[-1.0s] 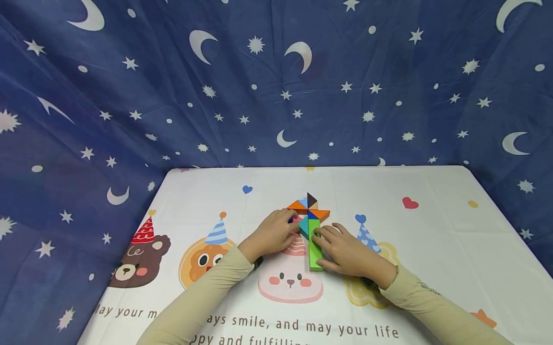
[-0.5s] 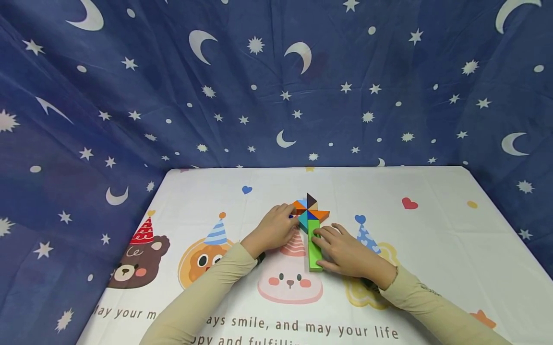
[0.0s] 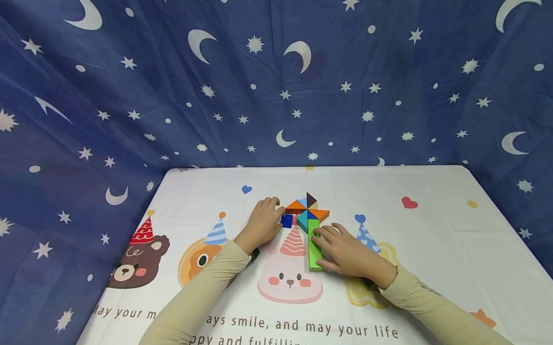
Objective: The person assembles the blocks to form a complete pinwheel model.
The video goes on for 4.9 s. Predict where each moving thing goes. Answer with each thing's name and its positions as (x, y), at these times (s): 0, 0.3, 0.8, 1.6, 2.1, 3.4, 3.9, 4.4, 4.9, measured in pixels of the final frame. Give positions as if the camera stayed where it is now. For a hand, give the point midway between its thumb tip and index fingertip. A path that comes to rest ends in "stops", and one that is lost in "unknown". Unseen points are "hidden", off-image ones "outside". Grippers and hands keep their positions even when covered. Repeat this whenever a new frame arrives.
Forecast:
dark blue triangular block: (287, 220) (287, 222) (286, 224) (283, 218) (285, 225) (298, 214) (298, 214) (295, 214) (292, 220)
left hand: (282, 216) (285, 215) (288, 217) (280, 216) (284, 222) (293, 207) (294, 207) (289, 211) (287, 219)

